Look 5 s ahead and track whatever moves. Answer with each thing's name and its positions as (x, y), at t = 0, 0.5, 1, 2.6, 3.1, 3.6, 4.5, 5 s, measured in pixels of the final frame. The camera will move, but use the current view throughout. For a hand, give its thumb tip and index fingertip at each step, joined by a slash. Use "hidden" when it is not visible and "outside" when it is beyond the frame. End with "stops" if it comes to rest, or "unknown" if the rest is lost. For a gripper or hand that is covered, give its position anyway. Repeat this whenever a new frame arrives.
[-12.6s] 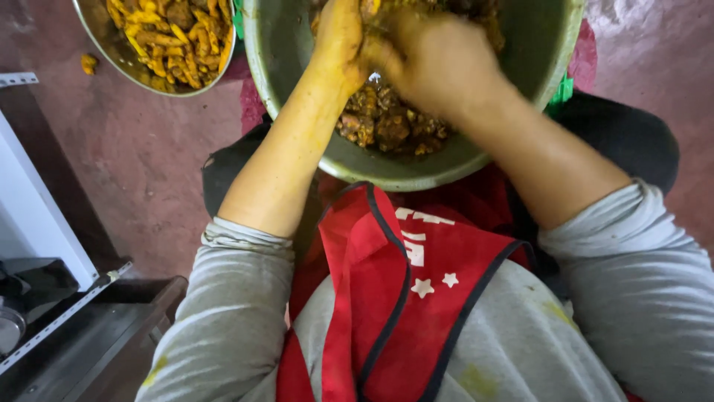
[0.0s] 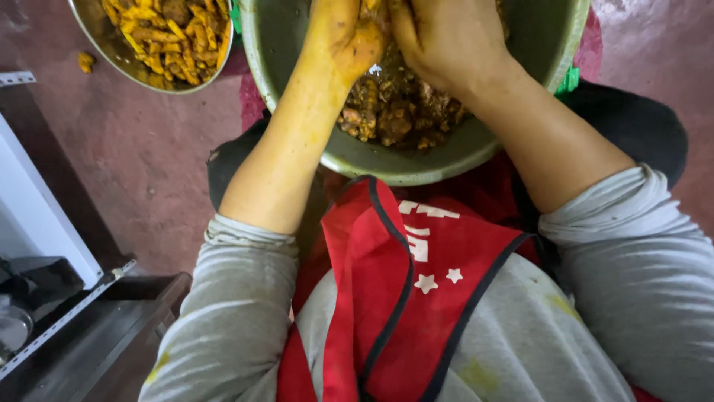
small knife with wooden handle: hidden (383, 11) (382, 20) (390, 3) (392, 7) (394, 12) (400, 3) outside
yellow turmeric root piece: (371, 6) outside outside hidden hidden outside hidden hidden
right hand: (391, 10)/(410, 15) (392, 24)/(405, 15) (391, 46)/(405, 23) (388, 20)/(409, 7) (383, 25)/outside (389, 24)/(411, 17) (391, 14)/(418, 16) unknown

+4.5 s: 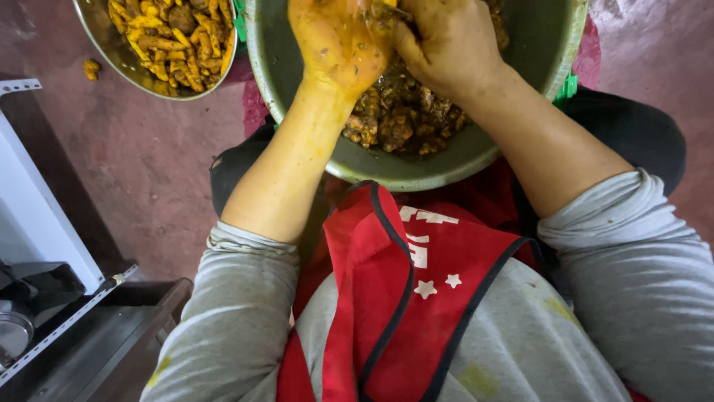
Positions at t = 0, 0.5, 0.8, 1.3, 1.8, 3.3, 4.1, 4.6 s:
small knife with wooden handle: (399, 13) (404, 9) (407, 6) (413, 1) (408, 12) hidden (394, 32) (404, 14)
yellow turmeric root piece: hidden hidden outside outside outside outside (389, 8) (390, 8)

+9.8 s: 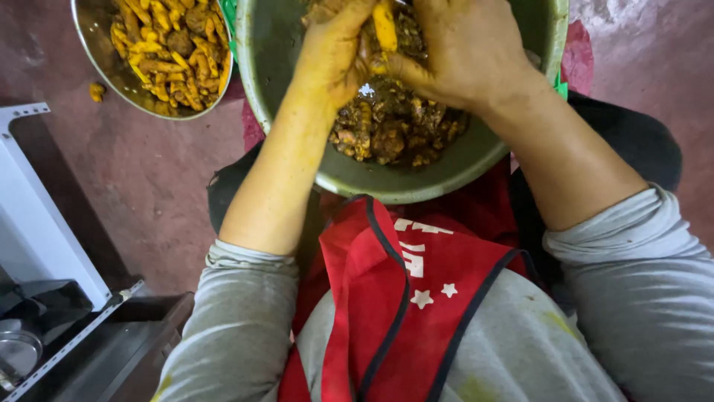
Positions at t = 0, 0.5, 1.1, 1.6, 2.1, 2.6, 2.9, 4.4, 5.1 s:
small knife with wooden handle: hidden (397, 14) (399, 12) (397, 25) (395, 37) (393, 47) hidden (486, 172) hidden
yellow turmeric root piece: (385, 26) (385, 30) (380, 21) (375, 7) (376, 20) (376, 24) (385, 52) (365, 111) (378, 121)
left hand: outside outside/(380, 17) outside/(370, 0) outside outside outside (385, 29)/(385, 20) (359, 91)/(357, 87) (376, 105)/(380, 122)

